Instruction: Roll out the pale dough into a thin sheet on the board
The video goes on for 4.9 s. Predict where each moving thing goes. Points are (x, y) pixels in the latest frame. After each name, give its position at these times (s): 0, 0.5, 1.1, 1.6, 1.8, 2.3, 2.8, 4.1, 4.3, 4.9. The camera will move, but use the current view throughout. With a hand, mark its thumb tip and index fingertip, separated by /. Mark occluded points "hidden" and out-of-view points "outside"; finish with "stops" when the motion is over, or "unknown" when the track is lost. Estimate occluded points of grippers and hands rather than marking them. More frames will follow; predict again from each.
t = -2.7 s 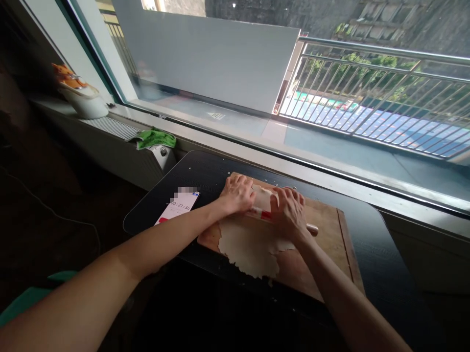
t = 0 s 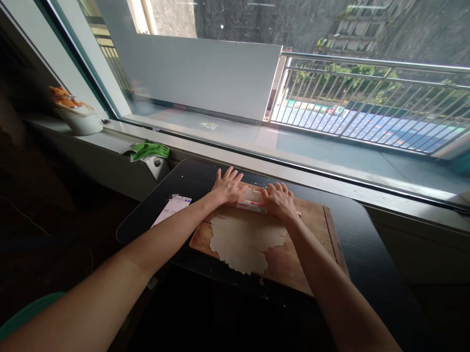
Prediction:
wooden rolling pin: (256, 207) (258, 201) (258, 195) (259, 195) (259, 191) (260, 192) (260, 188) (259, 190) (258, 190) (289, 211)
left hand: (246, 185)/(242, 174) (246, 190)/(247, 188) (252, 178)/(248, 178) (253, 182)/(251, 177) (251, 172)/(246, 177) (249, 174)/(244, 184) (249, 175)/(245, 181) (250, 180)/(246, 184) (250, 177)/(245, 183) (232, 188)/(235, 189)
right hand: (264, 187)/(265, 187) (269, 181)/(274, 183) (269, 183)/(269, 186) (267, 184)/(268, 187) (270, 176)/(271, 183) (272, 178)/(273, 190) (270, 181)/(271, 190) (265, 187)/(267, 192) (266, 184)/(268, 192) (302, 205)/(300, 212)

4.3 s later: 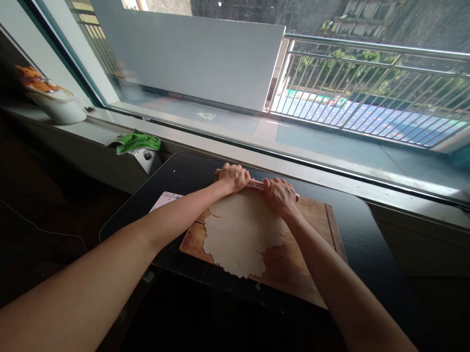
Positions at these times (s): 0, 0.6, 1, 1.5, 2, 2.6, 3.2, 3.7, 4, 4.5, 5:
wooden rolling pin: (256, 185) (289, 208) (291, 216) (294, 227) (291, 220) (285, 213) (289, 212) (291, 200) (291, 207) (288, 199) (286, 209)
left hand: (248, 171)/(242, 177) (227, 184)/(231, 185) (223, 207)/(226, 204) (223, 210)/(226, 205) (223, 210)/(226, 205) (219, 209)/(222, 201) (220, 209)/(223, 206) stops
right hand: (265, 179)/(267, 187) (303, 202)/(301, 209) unknown

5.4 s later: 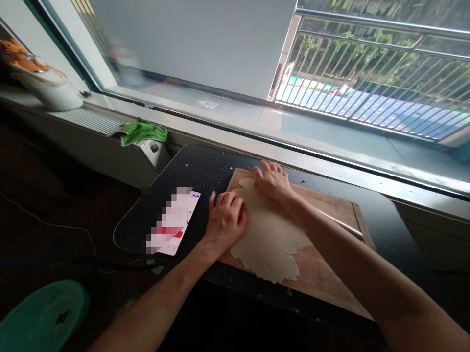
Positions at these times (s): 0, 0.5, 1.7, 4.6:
wooden rolling pin: (311, 208) (304, 207) (305, 197) hidden
pale dough sheet: (267, 231) (265, 232) (268, 229) (260, 223)
left hand: (241, 209)/(243, 207) (241, 209)/(244, 208) (233, 206)/(238, 201) (245, 191)/(250, 179)

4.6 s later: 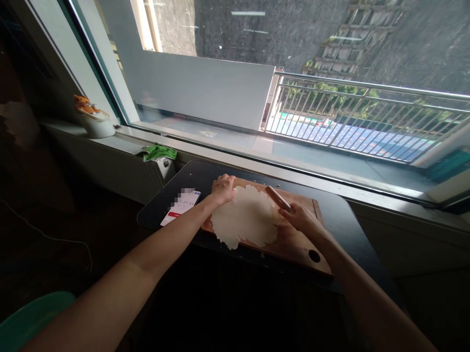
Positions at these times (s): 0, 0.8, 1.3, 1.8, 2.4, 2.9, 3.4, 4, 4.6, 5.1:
wooden rolling pin: hidden (302, 220) (295, 221) (287, 221) (289, 207) (289, 204) (292, 207) (294, 211) (289, 217) (292, 208)
left hand: (233, 191)/(237, 183) (234, 204)/(236, 198) stops

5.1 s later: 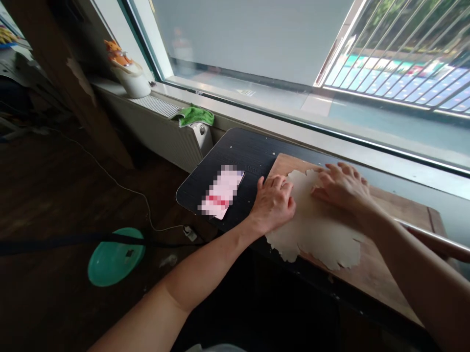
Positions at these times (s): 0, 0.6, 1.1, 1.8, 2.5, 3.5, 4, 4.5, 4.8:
wooden rolling pin: (393, 223) (378, 221) (379, 233) (380, 227) (377, 219) (370, 228) (368, 219) (358, 220) (353, 219)
pale dough sheet: (313, 220) (304, 221) (305, 224) (310, 223) (306, 222) (303, 224) (306, 219) (297, 217) (296, 221)
left hand: (290, 198)/(292, 190) (287, 199)/(292, 192) (287, 199)/(292, 191) (288, 199)/(292, 192) (288, 199)/(292, 192) (288, 198)/(292, 191) (311, 179)/(315, 178) (333, 190)/(333, 187) (340, 187)/(335, 175)
right hand: (312, 184)/(315, 175) (325, 174)/(325, 172) (321, 177)/(320, 173) (322, 173)/(324, 169) (315, 170)/(322, 168) (315, 176)/(313, 169) (387, 207)/(373, 213) (388, 212)/(384, 204) (384, 206)/(377, 203)

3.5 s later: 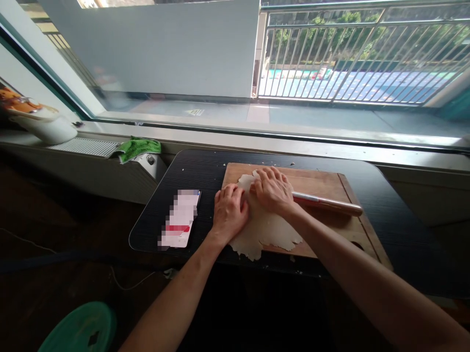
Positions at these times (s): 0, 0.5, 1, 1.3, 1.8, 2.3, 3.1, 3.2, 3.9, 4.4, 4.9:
wooden rolling pin: (307, 199) (302, 193) (300, 196) (297, 197) (298, 199) (301, 201) (300, 200) (299, 195) (296, 193) (299, 200) (305, 200)
left hand: (244, 199)/(245, 191) (253, 176)/(257, 174) (274, 179)/(276, 176) (279, 175)/(275, 166) (285, 182)/(279, 171) (286, 187)/(282, 176) (287, 185)/(279, 176) (287, 183)/(279, 173) (284, 180)/(277, 171) (287, 184)/(283, 174) (288, 192)/(288, 178)
right hand: (258, 172)/(258, 166) (310, 180)/(307, 187) (313, 183)/(311, 177) (311, 179)/(308, 178) (307, 183)/(303, 179) (305, 187)/(301, 175) (304, 183)/(300, 172) (305, 180)/(301, 171) (306, 178)/(303, 170) (306, 182)/(301, 174) (309, 194)/(303, 184)

